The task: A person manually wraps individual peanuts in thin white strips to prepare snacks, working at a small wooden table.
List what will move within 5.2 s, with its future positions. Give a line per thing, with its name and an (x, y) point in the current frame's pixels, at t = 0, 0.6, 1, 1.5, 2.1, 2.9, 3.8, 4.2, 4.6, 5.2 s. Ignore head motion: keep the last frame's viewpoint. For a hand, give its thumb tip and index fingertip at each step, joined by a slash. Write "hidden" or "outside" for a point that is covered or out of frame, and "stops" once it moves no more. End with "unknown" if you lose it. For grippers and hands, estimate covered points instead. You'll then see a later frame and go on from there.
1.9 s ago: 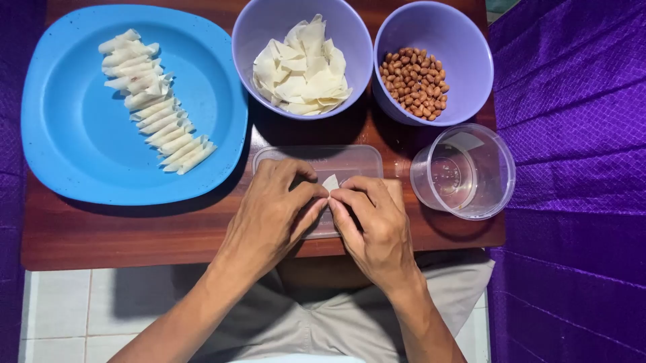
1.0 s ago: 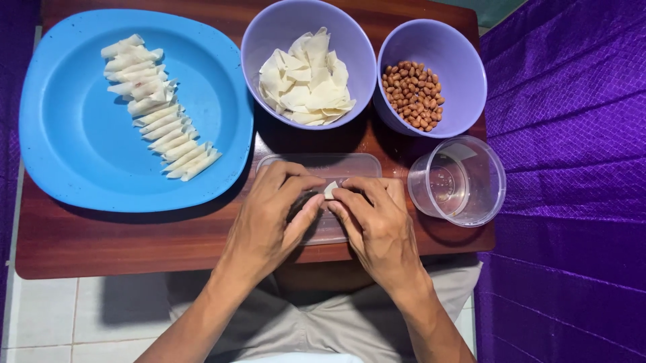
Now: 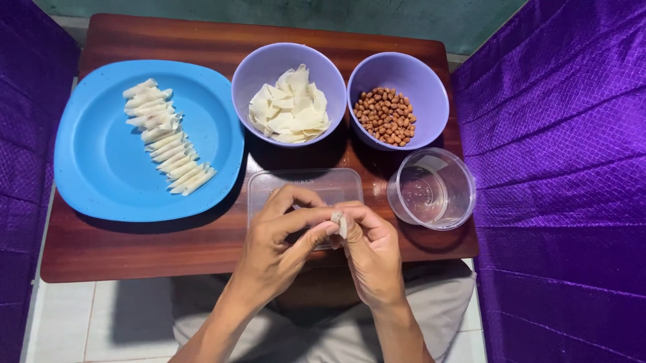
small white rolled peanut wrapper: (340, 224) (335, 215) (333, 222) (341, 222) (372, 219) (397, 226) (404, 238) (400, 237) (388, 240) (366, 239)
left hand: (331, 228)/(341, 214) (335, 229)/(334, 225) (337, 237)/(334, 233) (340, 238)/(347, 227) (377, 220)/(376, 221) (398, 228)/(398, 234) (398, 245)/(402, 244) (400, 249)/(398, 245) (393, 252)/(385, 245) (373, 250)/(360, 240)
right hand: (343, 222)/(331, 220) (342, 235)/(339, 217) (342, 238)/(340, 228) (348, 237)/(347, 230) (445, 195)/(425, 200) (429, 249)/(427, 237) (435, 255)/(442, 248) (424, 269)/(442, 236) (402, 280)/(446, 253) (379, 265)/(404, 226)

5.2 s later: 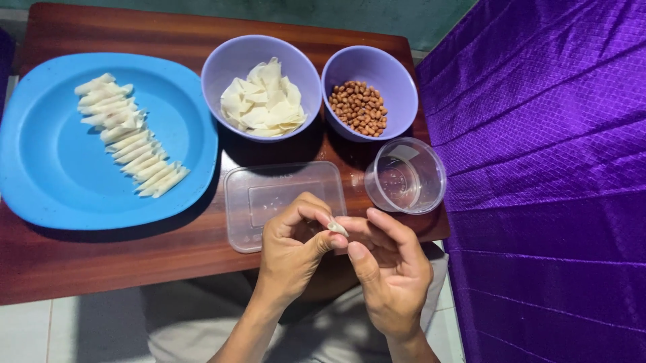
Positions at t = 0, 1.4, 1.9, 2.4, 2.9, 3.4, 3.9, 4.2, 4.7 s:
small white rolled peanut wrapper: (337, 229) hidden hidden hidden hidden (264, 228) (298, 227) (293, 227) (278, 214)
left hand: (345, 239)/(332, 230) (88, 154)/(72, 152) (117, 46)/(116, 34) (95, 145)/(83, 128) (96, 158)/(90, 148) (259, 239)/(264, 211) (287, 240)/(293, 228) (284, 231)/(292, 223) (276, 200)/(281, 195)
right hand: (352, 253)/(372, 213) (90, 150)/(58, 123) (252, 87)/(249, 74) (224, 83)/(225, 70) (221, 127)/(217, 109) (275, 235)/(272, 210) (305, 239)/(304, 211) (298, 243)/(305, 214) (291, 226)/(283, 214)

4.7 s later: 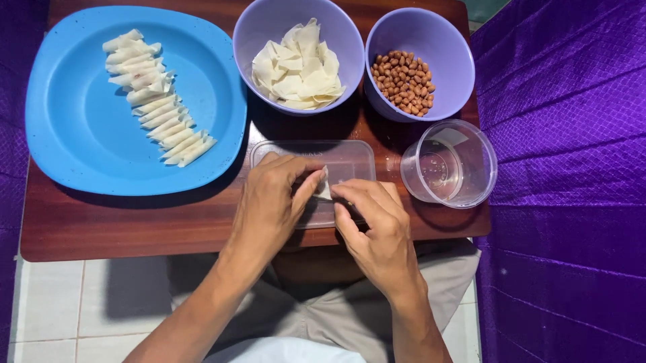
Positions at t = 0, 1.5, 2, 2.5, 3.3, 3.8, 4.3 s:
small white rolled peanut wrapper: (323, 188) (313, 181) (317, 179) (319, 179) (322, 178) (317, 184) (341, 221)
left hand: (323, 173)/(327, 168) (312, 198)/(310, 198) (313, 194)/(308, 196) (310, 191)/(309, 195) (308, 189)/(315, 189) (301, 181)/(310, 175) (333, 225)/(346, 214)
right hand: (335, 203)/(329, 189) (316, 200)/(313, 169) (319, 194)/(320, 159) (320, 193)/(321, 158) (321, 189)/(322, 151) (328, 191)/(339, 136) (348, 220)/(365, 155)

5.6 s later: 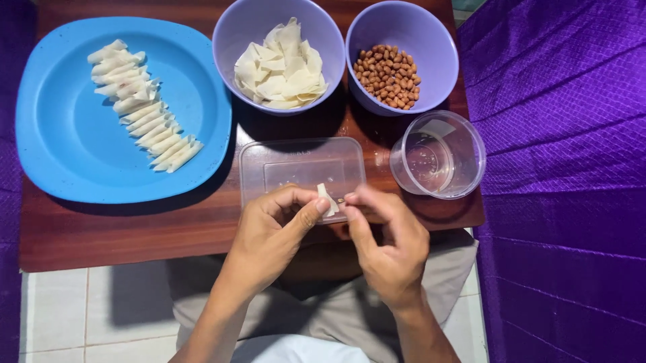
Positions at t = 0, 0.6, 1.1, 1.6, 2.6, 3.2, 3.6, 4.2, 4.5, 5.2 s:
small white rolled peanut wrapper: (327, 201) (358, 214) (357, 211) (344, 210) (323, 220) (282, 225) (164, 197) (107, 103) (100, 103) hidden
left hand: (323, 209)/(332, 207) (354, 218)/(364, 227) (354, 221)/(359, 219) (350, 223)/(345, 213) (330, 232)/(323, 217) (291, 237)/(283, 221) (167, 214)/(161, 200) (99, 111)/(91, 101) (99, 111)/(87, 103) (186, 26)/(179, 15)
right hand: (349, 213)/(358, 191) (367, 233)/(375, 228) (373, 227)/(384, 194) (357, 233)/(399, 201) (332, 242)/(367, 212) (299, 236)/(332, 193) (198, 200)/(197, 136) (123, 98)/(110, 42) (112, 94)/(92, 35) (265, 79)/(248, 59)

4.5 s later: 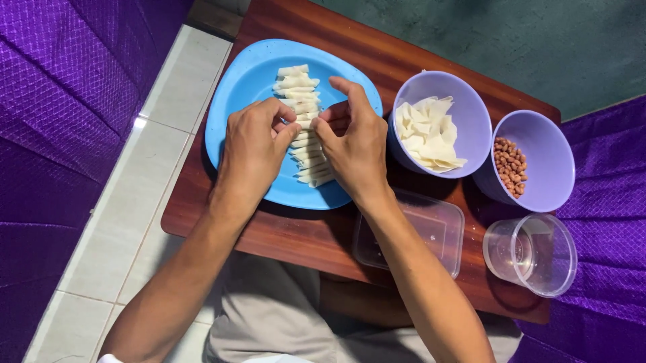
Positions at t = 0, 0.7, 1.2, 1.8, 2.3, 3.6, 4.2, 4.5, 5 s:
thin white wrapper strip: hidden hidden (457, 123) (459, 120) (453, 126) (432, 248) (428, 228) hidden hidden
left hand: (297, 130)/(293, 121) (410, 101)/(410, 94) (458, 111)/(463, 107) (457, 127)/(456, 118) (447, 124)/(465, 115) (438, 248)/(441, 240) (430, 243)/(425, 238) (507, 202)/(520, 195) (504, 201)/(513, 200)
right hand: (318, 123)/(331, 81) (431, 151)/(425, 133) (458, 129)/(451, 117) (456, 131)/(469, 93) (446, 139)/(462, 96) (442, 239)/(441, 213) (507, 244)/(505, 226) (494, 181)/(490, 168) (524, 171)/(517, 158)

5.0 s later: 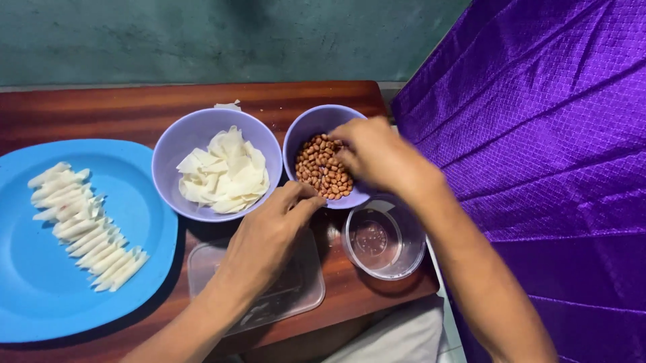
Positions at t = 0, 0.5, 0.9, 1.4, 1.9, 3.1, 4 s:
left hand: (310, 213)/(321, 206) (308, 211)/(320, 206) (309, 222)/(323, 202) (312, 223)/(325, 203) (280, 258)/(286, 241) (248, 304)/(244, 307) (249, 305)/(251, 300)
right hand: (343, 156)/(335, 145) (359, 152)/(333, 144) (354, 164)/(344, 156) (348, 167)/(349, 166) (351, 219)/(346, 204) (255, 307)/(246, 301) (257, 305)/(250, 303)

